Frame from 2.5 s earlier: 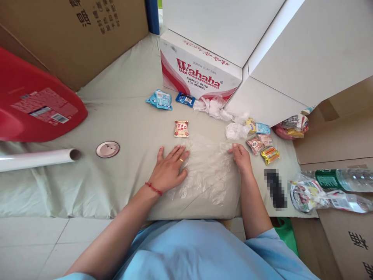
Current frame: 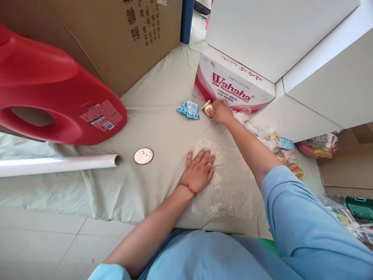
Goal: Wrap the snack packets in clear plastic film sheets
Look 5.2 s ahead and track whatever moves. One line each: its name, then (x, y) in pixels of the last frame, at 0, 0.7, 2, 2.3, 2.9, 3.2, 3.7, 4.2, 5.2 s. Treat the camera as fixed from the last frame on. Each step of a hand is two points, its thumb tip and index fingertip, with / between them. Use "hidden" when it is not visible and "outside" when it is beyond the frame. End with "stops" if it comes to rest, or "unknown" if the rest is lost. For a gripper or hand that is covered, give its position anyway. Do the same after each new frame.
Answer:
clear plastic film sheet: (223, 183) (222, 179) (217, 184) (219, 186) (216, 185) (214, 184) (220, 179) (223, 169) (219, 161)
red and cream snack packet: (208, 109) (233, 130) (219, 170) (226, 171) (219, 168) (221, 171) (226, 170) stops
dark blue snack packet: hidden (226, 136) (217, 174) (221, 172) (214, 168) (217, 169) (223, 172) stops
left hand: (214, 168)/(215, 157) (212, 165)/(212, 153) (210, 164)/(211, 154) (211, 165)/(212, 154) (210, 163)/(211, 153) (206, 160)/(207, 151) (205, 191)/(211, 183) (191, 175)/(190, 175) (179, 164)/(179, 155)
right hand: (210, 109)/(212, 107) (228, 135)/(232, 129) (221, 177)/(218, 163) (227, 178)/(224, 162) (223, 172)/(214, 160) (224, 180)/(220, 165) (236, 208)/(234, 201) (248, 182)/(246, 183) (244, 149)/(241, 149)

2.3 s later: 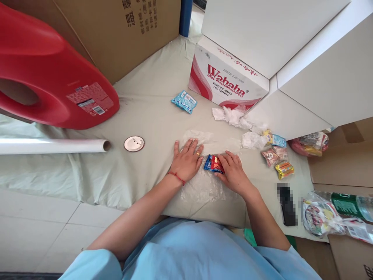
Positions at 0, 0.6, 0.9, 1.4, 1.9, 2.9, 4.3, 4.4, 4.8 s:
clear plastic film sheet: (209, 177) (206, 176) (204, 175) (207, 171) (210, 160) (209, 153) (203, 159) (203, 159) (210, 160)
red and cream snack packet: (217, 163) (209, 160) (211, 162) (216, 162) (216, 162) (216, 162) (206, 160) (206, 160) (212, 161)
dark blue snack packet: (211, 164) (205, 160) (207, 161) (212, 164) (212, 164) (212, 164) (202, 160) (203, 159) (209, 162)
left hand: (202, 156)/(204, 147) (201, 155)/(203, 145) (197, 152)/(199, 143) (193, 180)/(200, 173) (181, 165)/(180, 165) (168, 153)/(168, 144) (186, 142)/(178, 135) (195, 148)/(186, 142) (206, 161)/(207, 162)
right hand: (217, 171)/(215, 155) (213, 165)/(205, 152) (214, 172)/(211, 156) (224, 199)/(222, 193) (236, 173)/(234, 175) (236, 143)/(233, 143) (203, 171)/(197, 170) (204, 173)/(197, 169) (208, 176)/(201, 167)

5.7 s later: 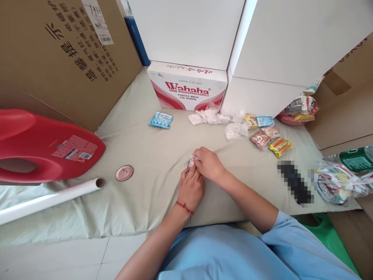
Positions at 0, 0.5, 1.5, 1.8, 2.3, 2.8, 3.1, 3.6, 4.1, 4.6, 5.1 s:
clear plastic film sheet: (193, 161) (191, 165) (263, 119) stops
red and cream snack packet: (193, 161) (191, 165) (263, 121) (263, 121) hidden hidden hidden hidden hidden hidden hidden
dark blue snack packet: (191, 163) (190, 167) (263, 119) stops
clear plastic film sheet: (237, 131) (237, 131) (237, 131) (237, 131) (237, 131) (254, 121) (201, 146) (200, 155) (204, 155) (201, 141) (197, 144)
left hand: (201, 176)/(205, 169) (177, 190)/(182, 185) (171, 189)/(179, 184) (172, 187)/(179, 184) (177, 173)/(179, 178) (192, 155)/(195, 156) (190, 147)/(193, 150) (194, 148)/(194, 154) (200, 165)/(199, 154) (192, 152)/(191, 154) (190, 150)/(191, 153)
right hand: (197, 159)/(194, 159) (187, 172)/(188, 164) (270, 112)/(266, 116) (272, 112)/(268, 112) (256, 124)/(252, 122) (251, 125)/(253, 128) (204, 153)/(206, 152) (206, 152)/(208, 154) (214, 148)/(218, 149) (223, 142)/(217, 146) (210, 149)/(211, 149)

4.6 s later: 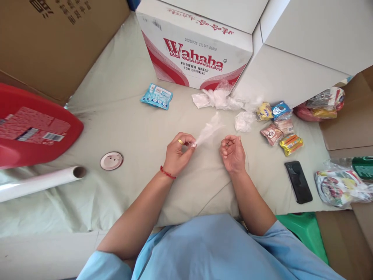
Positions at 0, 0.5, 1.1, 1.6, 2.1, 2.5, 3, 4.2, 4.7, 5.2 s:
clear plastic film sheet: (208, 131) (202, 135) (204, 137) (205, 149) (199, 135) (214, 145) (255, 111) hidden hidden hidden
clear plastic film sheet: (201, 100) (201, 100) (201, 100) (201, 100) (201, 100) (201, 100) (201, 100) (198, 95) (198, 138) (194, 138)
left hand: (197, 144)/(195, 145) (195, 141)/(194, 145) (191, 137)/(188, 139) (202, 149)/(199, 141) (186, 136)/(184, 135) (205, 155)/(208, 150) (200, 155)/(206, 153) (197, 148)/(204, 149) (202, 149)/(201, 150) (187, 138)/(185, 143)
right hand: (235, 136)/(226, 138) (219, 142)/(218, 142) (220, 144)/(219, 142) (213, 154)/(210, 155) (221, 150)/(220, 148) (216, 146)/(215, 139) (251, 123)/(250, 118) (205, 103)/(201, 103) (202, 143)/(208, 151) (210, 142)/(207, 135)

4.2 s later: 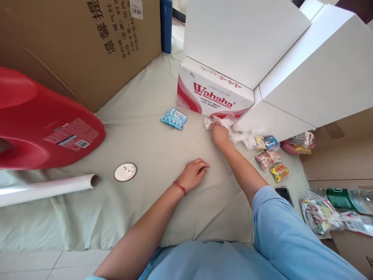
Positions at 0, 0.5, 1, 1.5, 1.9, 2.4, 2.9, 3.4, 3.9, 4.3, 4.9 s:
clear plastic film sheet: (210, 123) (211, 160) (207, 159) (211, 157) (210, 156) (213, 160) (212, 166) (209, 157) (208, 157) (214, 156) (216, 154)
left hand: (205, 168)/(211, 169) (213, 169)/(210, 169) (205, 159)/(200, 162) (207, 163)/(202, 159) (208, 163)/(204, 159) (202, 159)/(201, 156) (207, 169)/(208, 156) (200, 157)/(198, 160) (192, 150)/(192, 153) (204, 165)/(203, 158) (205, 161)/(202, 161)
right hand: (215, 130)/(210, 129) (214, 165)/(216, 171) (216, 163)/(214, 157) (234, 138)/(235, 132) (231, 152)/(229, 147) (225, 159)/(224, 162) (222, 162)/(222, 166) (224, 162)/(218, 157) (221, 162)/(221, 161) (227, 159)/(227, 158) (230, 157)/(233, 155)

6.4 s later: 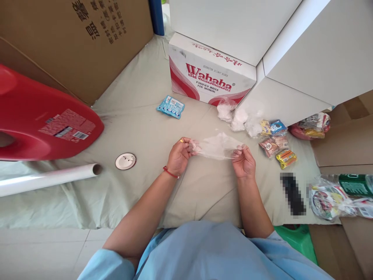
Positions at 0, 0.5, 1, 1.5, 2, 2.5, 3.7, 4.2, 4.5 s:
clear plastic film sheet: (216, 146) (213, 159) (206, 153) (199, 151) (217, 153) (219, 156) (215, 137) (214, 134) (218, 138)
left hand: (190, 142)/(191, 143) (201, 147)/(198, 149) (184, 133)/(183, 144) (188, 135)/(186, 145) (190, 136)/(187, 144) (191, 147)/(186, 144) (220, 170)/(212, 154) (213, 162)/(214, 161) (209, 156)/(205, 159)
right hand: (243, 146)/(245, 148) (232, 150)/(235, 151) (240, 152)/(242, 152) (212, 153)/(208, 153) (253, 152)/(253, 153) (249, 144)/(250, 147) (232, 151)/(236, 153) (227, 153)/(231, 155) (229, 158)/(238, 142)

